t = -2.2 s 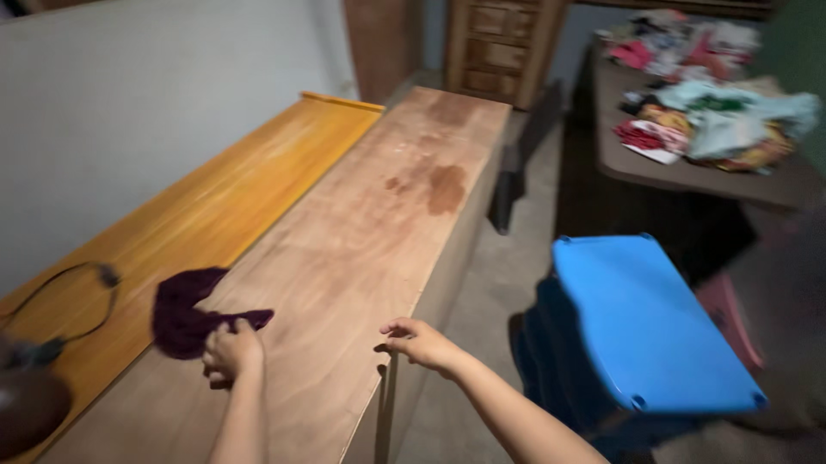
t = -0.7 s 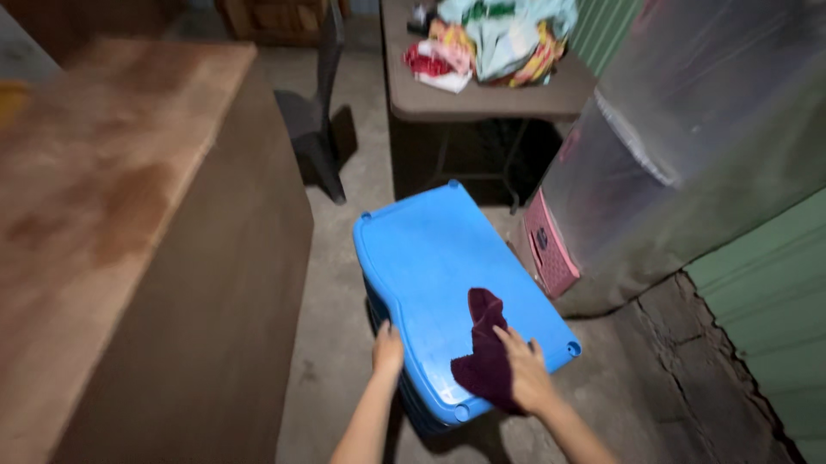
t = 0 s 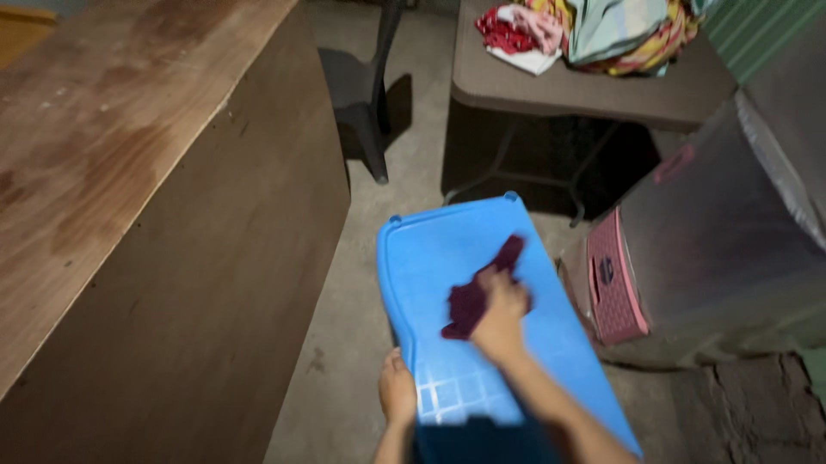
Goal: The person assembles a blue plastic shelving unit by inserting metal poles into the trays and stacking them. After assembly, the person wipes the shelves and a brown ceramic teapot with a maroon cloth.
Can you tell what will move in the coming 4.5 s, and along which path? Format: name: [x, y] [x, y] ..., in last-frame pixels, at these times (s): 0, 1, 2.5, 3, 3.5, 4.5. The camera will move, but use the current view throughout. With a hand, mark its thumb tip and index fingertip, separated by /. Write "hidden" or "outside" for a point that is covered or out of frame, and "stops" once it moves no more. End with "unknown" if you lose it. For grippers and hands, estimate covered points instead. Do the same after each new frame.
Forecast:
maroon cloth: [475, 299] [407, 241] [535, 441] [532, 409] [517, 382] [440, 225]
blue plastic shelving unit: [484, 329] [481, 301] [462, 327] [446, 346] [455, 347] [442, 321]
left hand: [396, 353]/[398, 344] [388, 349]/[389, 349] [402, 343]/[383, 349] [415, 426]/[381, 409] [405, 438]/[384, 418] [383, 435]/[371, 412]
right hand: [459, 305]/[490, 270] [407, 261]/[404, 229] [544, 455]/[534, 422] [573, 413]/[564, 397] [529, 422]/[509, 392] [421, 240]/[415, 214]

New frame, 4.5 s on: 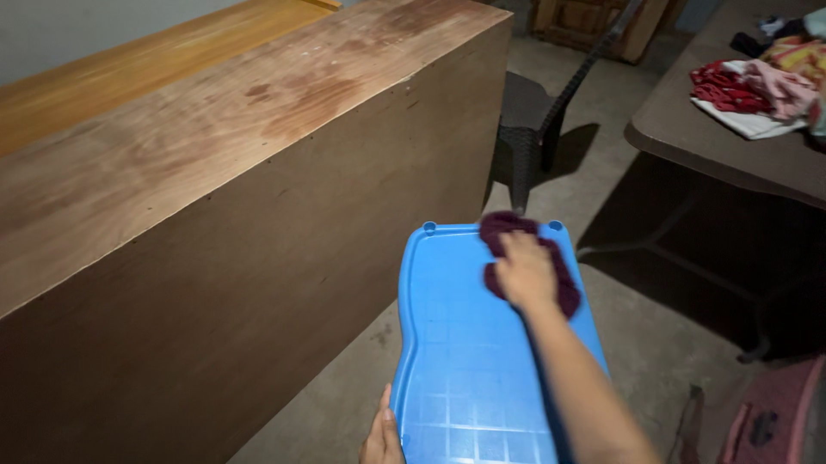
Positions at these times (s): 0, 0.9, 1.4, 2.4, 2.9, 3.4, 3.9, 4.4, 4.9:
maroon cloth: [527, 258] [769, 382] hidden hidden outside outside outside outside outside
blue plastic shelving unit: [490, 354] [588, 325] outside outside outside outside outside outside outside
left hand: [384, 414]/[386, 391] [435, 347]/[424, 324] outside unknown
right hand: [501, 264]/[507, 238] [778, 366]/[752, 366] unknown

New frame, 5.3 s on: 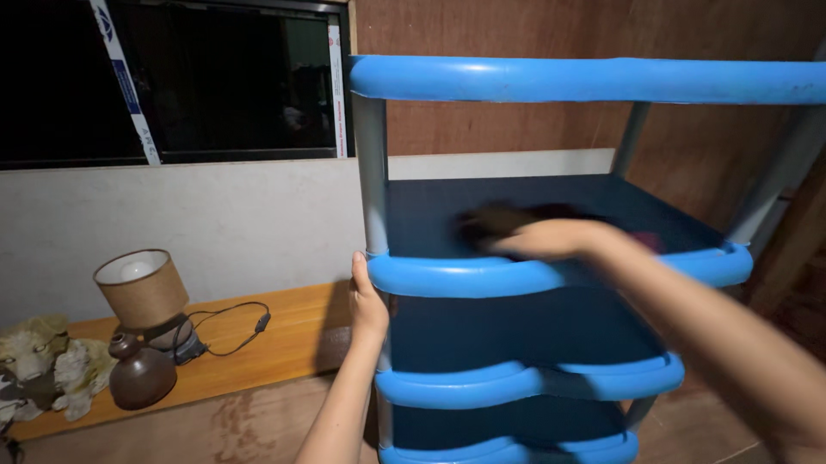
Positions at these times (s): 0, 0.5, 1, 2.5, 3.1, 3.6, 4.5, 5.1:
maroon cloth: [510, 226] [482, 201] [550, 192] [397, 195] [600, 178] [602, 278] [619, 337] [477, 375]
blue plastic shelving unit: [542, 271] [553, 260] [546, 252] [551, 252] [536, 250] [527, 258] [535, 265] [538, 255]
left hand: [356, 256]/[392, 279] [365, 258]/[397, 276] [361, 266]/[398, 288] [354, 265]/[389, 288] [356, 257]/[390, 279] [358, 248]/[392, 266] [377, 323]/[397, 330] [380, 320]/[386, 314]
right hand: [485, 250]/[475, 231] [451, 217]/[439, 191] [519, 178]/[519, 176] [408, 209]/[403, 204] [601, 201]/[599, 195] [542, 234]/[540, 231] [623, 286]/[604, 291] [463, 364]/[463, 357]

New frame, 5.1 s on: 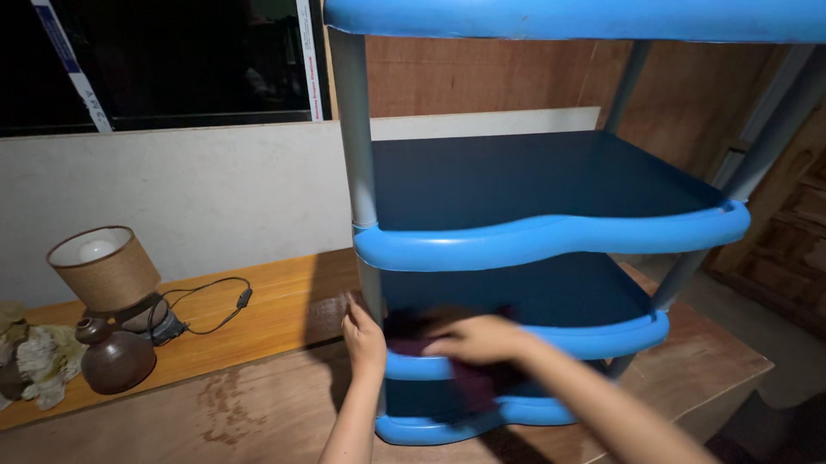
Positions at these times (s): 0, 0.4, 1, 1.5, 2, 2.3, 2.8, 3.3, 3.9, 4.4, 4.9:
maroon cloth: [458, 358] [531, 279] [537, 284] [542, 288] [522, 369] [569, 374] hidden hidden [545, 414] outside [551, 461]
blue plastic shelving unit: [523, 232] [542, 222] [531, 212] [532, 217] [514, 226] [527, 222] [529, 197] [522, 204] [579, 210] [602, 232] [619, 232]
left hand: [355, 303]/[363, 295] [360, 305]/[351, 293] [350, 297]/[378, 307] [358, 291]/[385, 306] [393, 316]/[387, 313] [398, 322]/[394, 326] [393, 307]/[389, 309] [385, 310]/[360, 300] [475, 296]/[467, 287] [518, 294]/[502, 287] [550, 315]/[503, 285]
right hand: [443, 349]/[443, 340] [495, 250]/[495, 244] [497, 241]/[497, 237] [530, 306]/[528, 299] [530, 369]/[532, 359] [508, 359]/[511, 349] [459, 327]/[457, 315] [416, 376]/[399, 358] [557, 418]/[547, 395] [593, 463]/[582, 435] [562, 438]/[548, 416]

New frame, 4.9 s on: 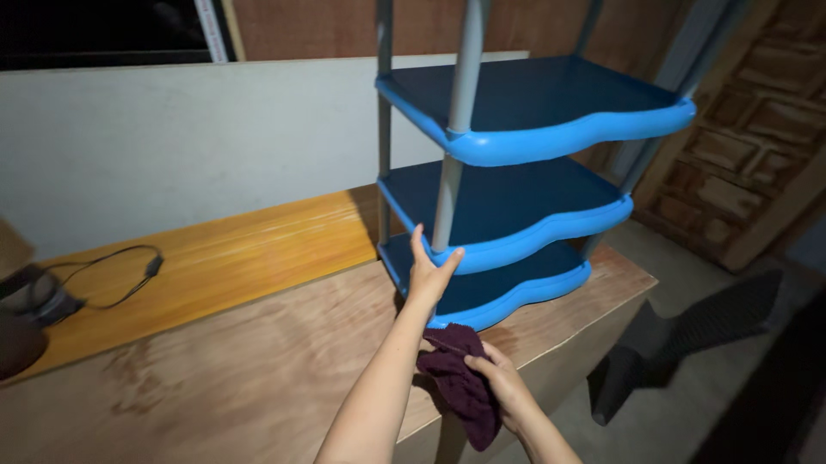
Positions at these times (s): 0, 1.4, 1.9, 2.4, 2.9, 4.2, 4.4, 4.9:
maroon cloth: [458, 380] [106, 395] [125, 382] [144, 361] [77, 338] [121, 382] [152, 399] [122, 372]
blue plastic shelving unit: [516, 168] [96, 134] stops
brown gourd-shaped ceramic vase: [18, 345] [18, 345] outside [9, 280] [66, 314] [48, 352] [52, 358] [100, 347]
left hand: [461, 253]/[419, 226] outside outside [44, 262]/[20, 261] [59, 283]/[85, 278] [23, 331]/[50, 317] [0, 331]/[42, 318] [68, 305]/[96, 282]
right hand: [467, 360]/[458, 343] [148, 368]/[126, 368] [166, 373]/[165, 353] [158, 369]/[165, 347] [92, 344]/[125, 306] [136, 355]/[154, 335] [184, 345]/[167, 342] [145, 343]/[154, 324]

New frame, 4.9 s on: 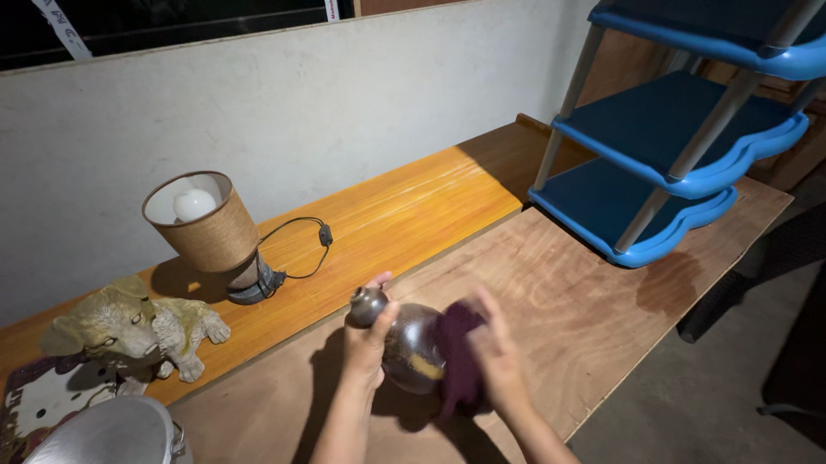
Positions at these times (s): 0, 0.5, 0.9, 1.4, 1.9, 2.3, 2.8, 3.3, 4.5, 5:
maroon cloth: [461, 357] [447, 365] [441, 360] [464, 362] [435, 363] [432, 362] [467, 367] [516, 324] [479, 351] [481, 347]
brown gourd-shaped ceramic vase: [407, 339] [399, 333] [406, 350] [427, 349] [399, 340] [387, 329] [405, 363] [390, 335] [393, 328] [415, 340]
left hand: [394, 303]/[384, 280] [390, 306]/[377, 286] [427, 337]/[410, 297] [413, 304]/[403, 292] [411, 327]/[403, 286] [397, 325]/[401, 294] [394, 329]/[407, 317] [339, 320]/[364, 317] [334, 311]/[375, 297] [355, 314]/[394, 304]
right hand: [476, 328]/[465, 311] [464, 346]/[452, 328] [441, 324]/[433, 308] [484, 319]/[458, 312] [448, 313]/[443, 297] [445, 344]/[436, 321] [416, 361]/[412, 314] [524, 308]/[510, 295] [494, 331]/[485, 326] [455, 317]/[446, 290]

